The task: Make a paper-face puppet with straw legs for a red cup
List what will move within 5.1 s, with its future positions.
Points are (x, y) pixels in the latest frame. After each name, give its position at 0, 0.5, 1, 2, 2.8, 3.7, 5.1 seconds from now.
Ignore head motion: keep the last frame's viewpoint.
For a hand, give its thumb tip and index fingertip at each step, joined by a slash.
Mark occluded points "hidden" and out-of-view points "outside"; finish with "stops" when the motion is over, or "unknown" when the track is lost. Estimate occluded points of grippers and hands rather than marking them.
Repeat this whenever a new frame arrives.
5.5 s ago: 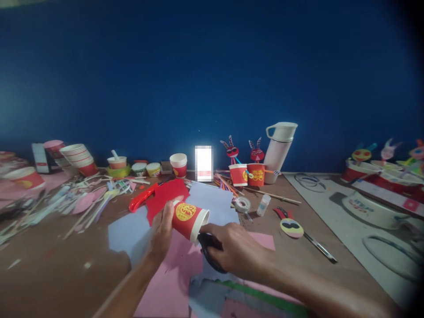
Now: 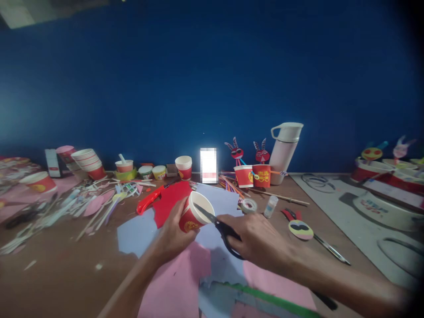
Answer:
right hand: (233, 234)/(219, 229) (229, 233)/(220, 232) (221, 230)/(219, 221) (224, 229)/(224, 225) (221, 229)/(224, 223) (225, 233)/(221, 225) (222, 236)/(219, 229)

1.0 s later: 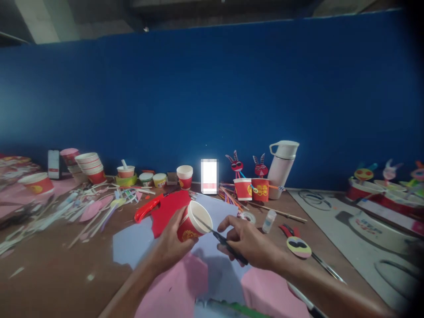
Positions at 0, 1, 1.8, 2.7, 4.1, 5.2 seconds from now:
right hand: (221, 242)/(220, 233) (224, 241)/(224, 237) (222, 240)/(224, 235) (225, 245)/(221, 237) (223, 248)/(219, 241) (224, 248)/(212, 239)

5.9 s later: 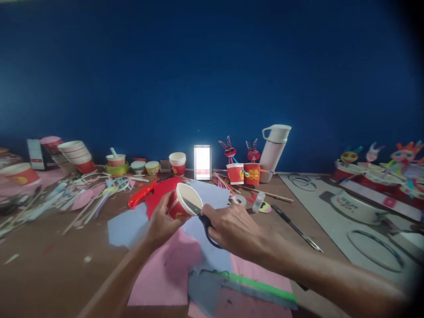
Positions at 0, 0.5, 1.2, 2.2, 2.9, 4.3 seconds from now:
red paper cup: (185, 201) (186, 200) (186, 201) (182, 197) (190, 202) (174, 208)
black-handled scissors: (204, 220) (209, 212) (210, 207) (229, 179) (208, 193) (211, 211)
left hand: (190, 212)/(178, 192) (190, 211)/(180, 195) (191, 212)/(181, 196) (185, 211)/(172, 186) (190, 214)/(177, 190) (163, 213)/(163, 191)
right hand: (214, 225)/(203, 219) (205, 216)/(203, 212) (207, 208)/(206, 209) (223, 188)/(219, 181) (201, 202)/(203, 192) (218, 223)/(202, 208)

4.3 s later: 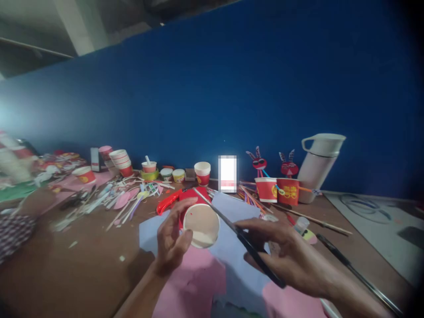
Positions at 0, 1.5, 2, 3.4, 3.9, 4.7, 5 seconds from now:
red paper cup: (200, 224) (206, 218) stops
black-handled scissors: (241, 236) (235, 243) (232, 243) (227, 243) (223, 243) stops
left hand: (190, 229)/(190, 205) (192, 214)/(198, 216) (195, 213)/(200, 213) (199, 214)/(197, 203) stops
right hand: (250, 252)/(230, 230) (243, 253)/(234, 255) (244, 252)/(238, 258) (233, 255)/(220, 244) (235, 258)/(223, 246) (229, 250)/(219, 243) (230, 254)/(221, 240)

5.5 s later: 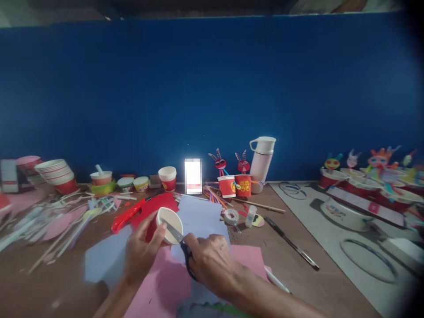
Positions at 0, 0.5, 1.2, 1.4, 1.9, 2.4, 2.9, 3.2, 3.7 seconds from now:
right hand: (193, 260)/(184, 250) (189, 255)/(183, 245) (192, 259)/(183, 247) (189, 258)/(183, 248) (196, 260)/(183, 246) (192, 257)/(183, 245) (190, 255)/(183, 245) (187, 250)/(182, 244) (194, 253)/(182, 240)

